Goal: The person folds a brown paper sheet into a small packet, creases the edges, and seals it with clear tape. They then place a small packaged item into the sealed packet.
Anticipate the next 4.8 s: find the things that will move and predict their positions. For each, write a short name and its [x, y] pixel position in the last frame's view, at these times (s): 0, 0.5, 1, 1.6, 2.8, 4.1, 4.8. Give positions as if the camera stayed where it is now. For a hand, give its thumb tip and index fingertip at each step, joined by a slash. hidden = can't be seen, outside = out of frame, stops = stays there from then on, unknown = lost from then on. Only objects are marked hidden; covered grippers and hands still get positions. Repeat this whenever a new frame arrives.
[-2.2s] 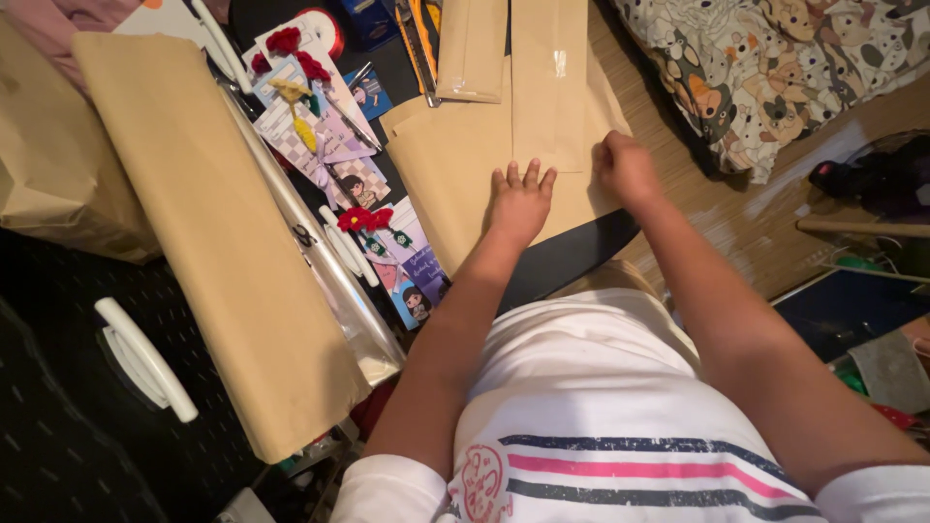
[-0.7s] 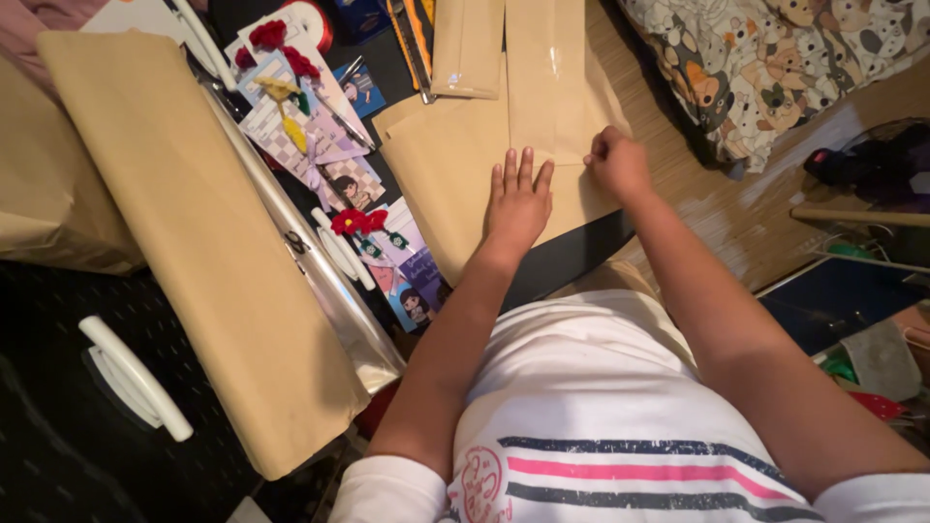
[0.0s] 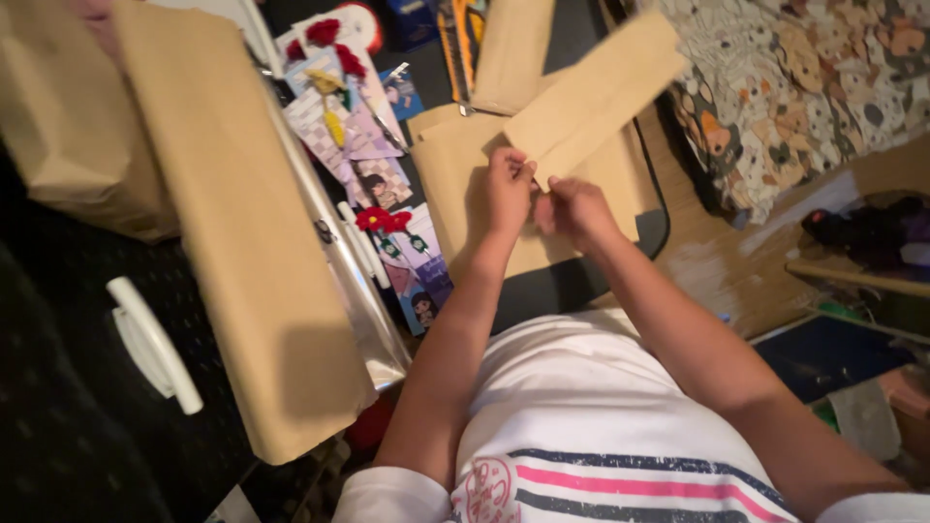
brown paper packet: [596, 99] [520, 44] [531, 40] [524, 41] [575, 119] [581, 118] [571, 125]
left hand: [533, 162]/[522, 156] [445, 107]/[435, 78] [447, 101]/[436, 71] [444, 104]/[434, 84] [512, 193]/[497, 149] [520, 197]/[505, 145] [520, 180]/[492, 151]
right hand: [552, 176]/[542, 197] [478, 64]/[473, 79] outside [437, 47]/[436, 52] [528, 165]/[527, 166] [511, 182]/[540, 177] [596, 140]/[608, 149]

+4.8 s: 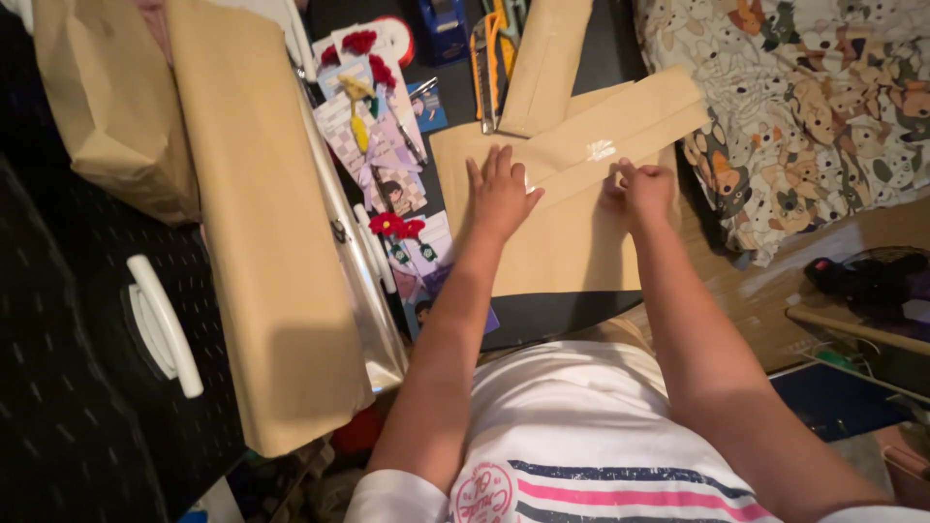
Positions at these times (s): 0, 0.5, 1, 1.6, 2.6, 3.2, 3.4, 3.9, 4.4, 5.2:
brown paper packet: [599, 142] [540, 187] [504, 192] [484, 180] [527, 195] [527, 195] [527, 195] [507, 180] [509, 181] [493, 170]
checkered card with yellow flower pen: [372, 150] [372, 150] [372, 150] [363, 145] [439, 124] [462, 130] [461, 128] [521, 69] [533, 38] [521, 122]
left hand: [543, 191]/[518, 160] [524, 145]/[505, 129] [467, 148]/[466, 150] [389, 157]/[352, 157] [445, 108]/[422, 107] [464, 114]/[447, 107] [459, 113]/[446, 107] [446, 144]/[426, 122] [449, 136]/[446, 123] [468, 100]/[447, 91]
right hand: [620, 160]/[631, 170] [562, 183]/[575, 181] [520, 136]/[521, 114] [467, 188]/[461, 152] [459, 109]/[455, 104] [468, 31]/[461, 14] [484, 70]/[475, 45] [527, 24]/[529, 17] outside [528, 71]/[514, 70]

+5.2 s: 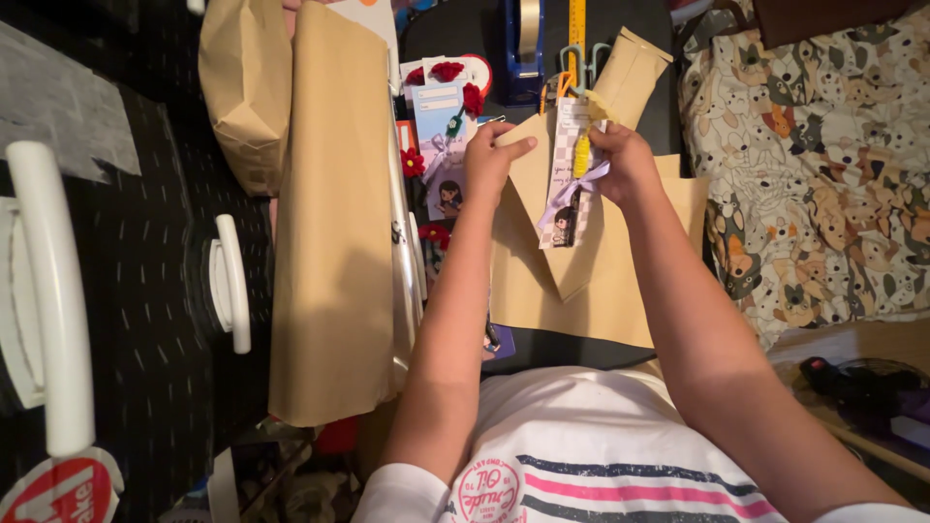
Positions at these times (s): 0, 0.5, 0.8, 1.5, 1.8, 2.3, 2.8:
brown paper packet: [541, 206] [556, 202] [555, 199] [577, 196] [586, 184] [573, 200] [525, 182]
checkered card with yellow flower pen: [573, 171] [586, 170] [589, 157] [624, 103] [677, 48] [707, 89] [630, 77]
left hand: [533, 141]/[515, 128] [551, 149]/[541, 137] [532, 138]/[533, 146] [557, 131]/[558, 122] [574, 135]/[568, 124] [581, 121]/[582, 118] [505, 132]/[496, 98]
right hand: [592, 129]/[579, 125] [601, 127]/[594, 122] [608, 111]/[609, 118] [659, 71]/[654, 63] [754, 20]/outside [769, 76]/[788, 55] [677, 64]/[699, 35]

